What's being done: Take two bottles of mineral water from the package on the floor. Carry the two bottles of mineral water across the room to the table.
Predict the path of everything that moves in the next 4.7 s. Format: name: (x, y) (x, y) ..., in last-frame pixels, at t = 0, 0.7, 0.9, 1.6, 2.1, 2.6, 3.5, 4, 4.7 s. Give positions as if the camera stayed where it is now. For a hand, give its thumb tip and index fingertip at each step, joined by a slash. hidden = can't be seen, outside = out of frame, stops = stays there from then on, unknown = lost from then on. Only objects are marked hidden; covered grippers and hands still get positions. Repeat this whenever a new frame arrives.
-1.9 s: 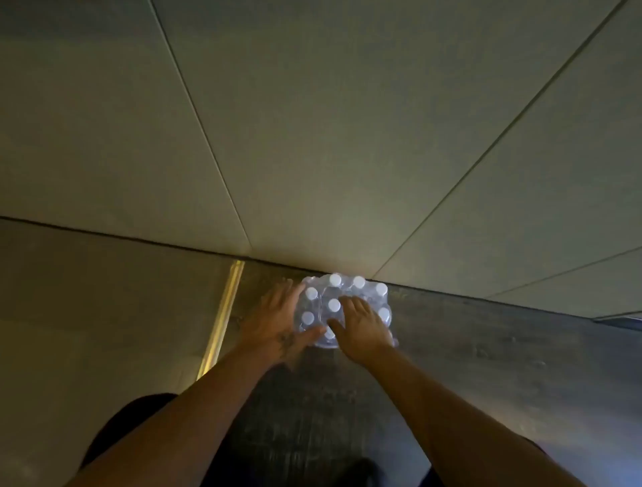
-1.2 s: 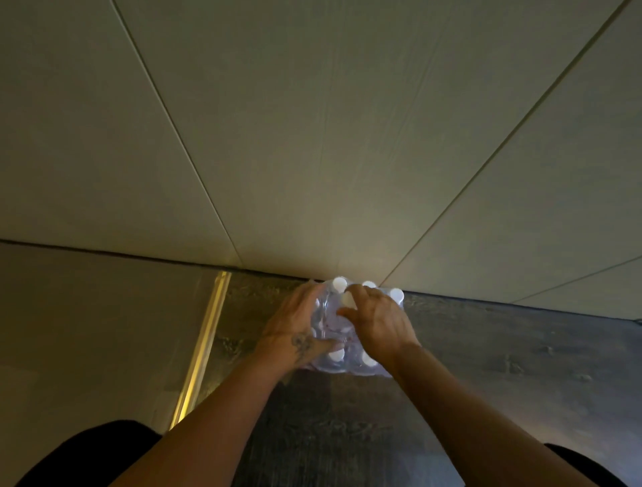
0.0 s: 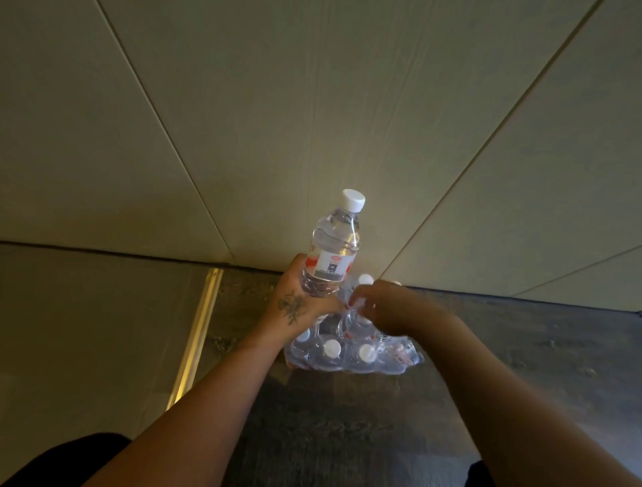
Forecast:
clear water bottle with white cap and red-white label: (332, 251) (327, 249) (329, 251) (346, 257) (346, 254) (337, 249) (368, 169) hidden hidden
clear water bottle with white cap and red-white label: (359, 319) (373, 298) (393, 268) (394, 250) (391, 254) (393, 252) (527, 202) hidden hidden
left hand: (352, 305)/(329, 264) (344, 304)/(330, 259) (348, 307)/(332, 263) (362, 315)/(349, 265) (368, 309)/(349, 261) (368, 305)/(346, 265) (491, 269)/(382, 217) unknown
right hand: (359, 308)/(354, 305) (386, 276)/(387, 263) (409, 244)/(413, 226) (382, 251)/(386, 226) (353, 283)/(366, 261) (353, 297)/(371, 265) (488, 269)/(480, 239) unknown

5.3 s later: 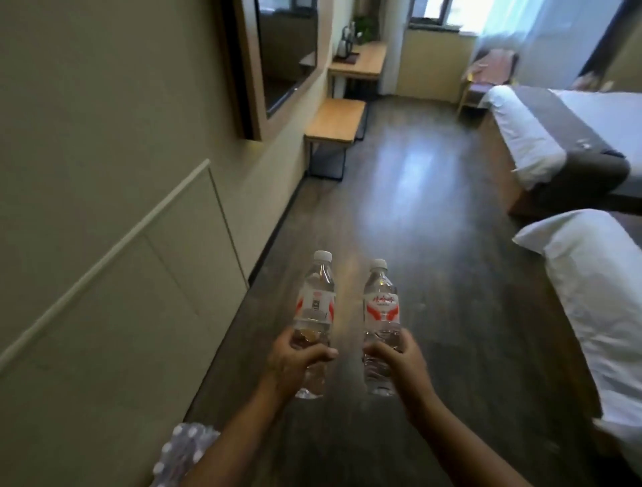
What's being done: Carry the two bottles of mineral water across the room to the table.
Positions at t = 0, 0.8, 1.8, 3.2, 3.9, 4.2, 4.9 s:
clear water bottle with white cap and red-white label: (314, 323) (429, 301) (440, 217) (427, 91) (426, 64) (428, 55) (422, 43)
clear water bottle with white cap and red-white label: (381, 325) (489, 328) (479, 235) (447, 99) (442, 69) (443, 61) (437, 47)
left hand: (336, 356)/(324, 338) (454, 325)/(427, 311) (458, 228)/(439, 228) (434, 94)/(427, 99) (431, 64)/(425, 72) (433, 55)/(427, 62) (427, 43)/(422, 49)
right hand: (363, 351)/(374, 330) (469, 341)/(479, 331) (468, 242)/(472, 240) (442, 99)/(444, 107) (438, 68)/(440, 75) (439, 59)/(440, 66) (433, 46)/(435, 52)

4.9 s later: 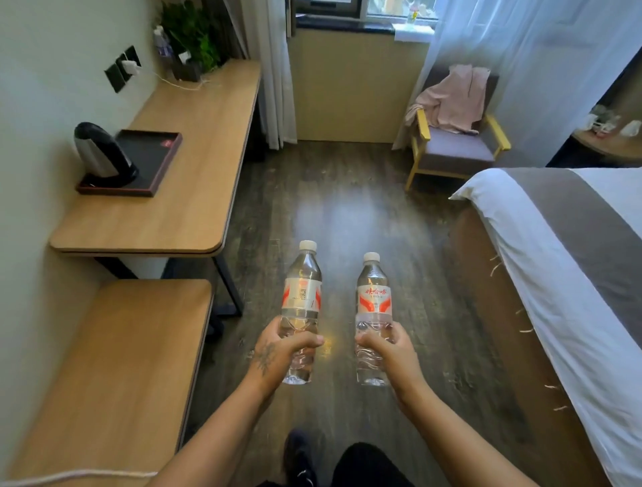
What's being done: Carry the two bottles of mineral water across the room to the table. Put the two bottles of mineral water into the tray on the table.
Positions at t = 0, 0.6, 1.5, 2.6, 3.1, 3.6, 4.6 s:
clear water bottle with white cap and red-white label: (301, 310) (294, 175) (286, 79) (260, 57) (226, 81) (208, 92) (158, 91)
clear water bottle with white cap and red-white label: (373, 317) (345, 178) (324, 88) (291, 61) (243, 72) (222, 82) (176, 85)
left hand: (321, 344)/(308, 325) (308, 189)/(299, 191) (294, 81)/(289, 90) (274, 56)/(264, 67) (246, 76)/(233, 91) (227, 81)/(214, 104) (178, 84)/(173, 99)
right hand: (356, 344)/(367, 325) (334, 186)/(341, 189) (316, 92)/(320, 98) (289, 65)/(291, 68) (252, 73)/(244, 83) (232, 83)/(224, 94) (188, 88)/(183, 95)

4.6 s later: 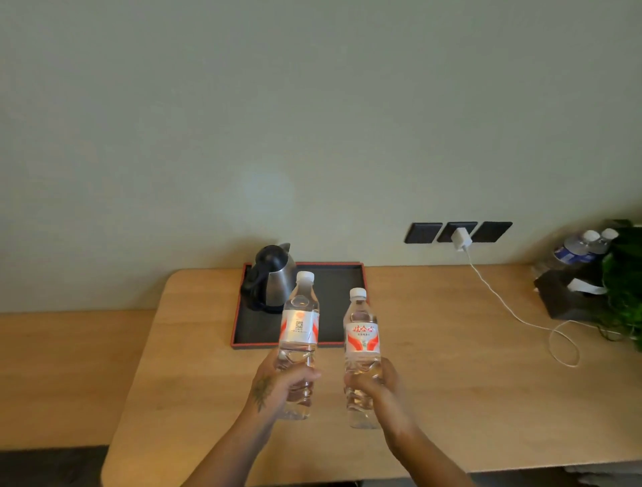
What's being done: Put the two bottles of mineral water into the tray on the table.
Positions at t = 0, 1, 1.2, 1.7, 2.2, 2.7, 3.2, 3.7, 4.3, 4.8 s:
clear water bottle with white cap and red-white label: (298, 343) (312, 291) (320, 275) (330, 259) (336, 262) (336, 260) stops
clear water bottle with white cap and red-white label: (362, 355) (357, 295) (359, 279) (357, 264) (361, 263) (361, 259) stops
left hand: (319, 380)/(309, 366) (333, 311)/(320, 301) (337, 301)/(326, 282) (341, 283)/(330, 265) (348, 281)/(330, 254) (347, 282)/(328, 254) (340, 267)/(329, 240) (342, 241)/(349, 235) (350, 238)/(334, 234) (343, 269)/(323, 254)
right hand: (348, 389)/(355, 370) (348, 317)/(353, 302) (349, 303)/(356, 278) (348, 286)/(353, 263) (348, 278)/(359, 258) (347, 277)/(358, 256) (353, 261)/(367, 237) (358, 246)/(363, 235) (358, 249)/(365, 239) (354, 271)/(367, 257)

